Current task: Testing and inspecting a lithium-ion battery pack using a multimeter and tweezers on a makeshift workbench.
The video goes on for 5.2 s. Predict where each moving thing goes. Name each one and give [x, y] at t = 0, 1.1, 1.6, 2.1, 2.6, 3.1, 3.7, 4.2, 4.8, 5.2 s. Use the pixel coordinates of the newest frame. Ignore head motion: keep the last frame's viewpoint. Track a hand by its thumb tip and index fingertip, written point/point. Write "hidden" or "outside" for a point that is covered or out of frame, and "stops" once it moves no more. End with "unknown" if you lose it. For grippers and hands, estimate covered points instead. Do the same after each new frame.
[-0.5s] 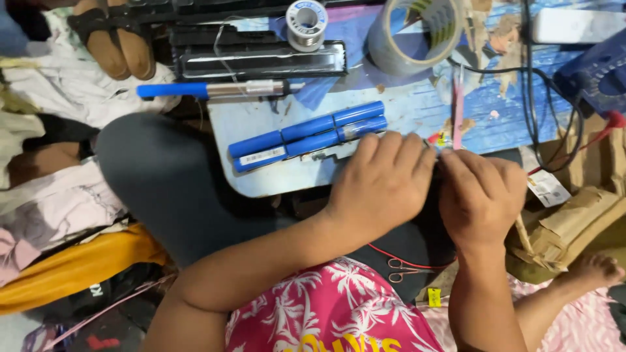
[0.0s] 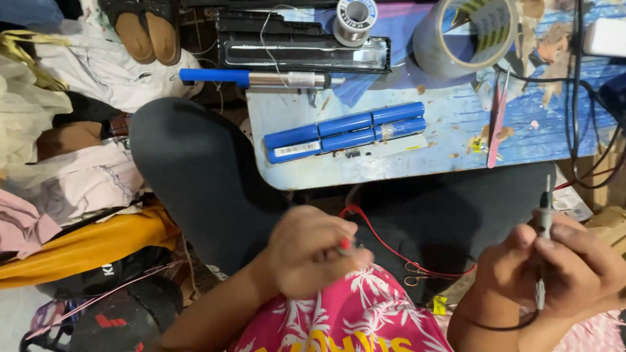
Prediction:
red-tipped grey multimeter probe: [344, 248] [346, 214] [382, 226] [385, 219] [478, 197] [433, 174] [413, 193] [420, 188] [432, 151] [412, 143]
black-tipped grey multimeter probe: [542, 244] [434, 253] [375, 274] [362, 294] [312, 241] [306, 206] [308, 203] [316, 204] stops
left hand: [369, 258]/[332, 259] [357, 189]/[358, 187] [378, 225]/[391, 208] [388, 280]/[396, 281] [321, 224]/[332, 222] [332, 180]/[332, 172] [330, 179]/[338, 178] [341, 182]/[341, 173] stops
right hand: [531, 229]/[545, 244] [428, 272]/[421, 260] [382, 269]/[372, 271] [377, 271]/[368, 246] [460, 212]/[502, 179] [405, 171]/[423, 168] [390, 202]/[398, 186] [399, 193]/[406, 180] [412, 150]/[406, 145] [391, 137]/[388, 138]

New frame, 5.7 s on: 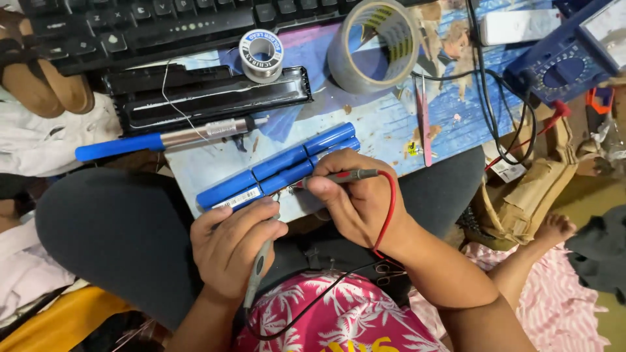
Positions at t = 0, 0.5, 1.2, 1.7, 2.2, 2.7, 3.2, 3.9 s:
red-tipped grey multimeter probe: [340, 177] [354, 171] [345, 172] [346, 171] [347, 171] [352, 171] [355, 170] [358, 174]
right hand: [318, 179]/[314, 181] [333, 166]/[330, 169] [326, 173]/[319, 177] [328, 174]/[324, 184] [330, 170]/[321, 177] [331, 165]/[326, 169] [335, 163]/[330, 171] [334, 167]/[332, 176]

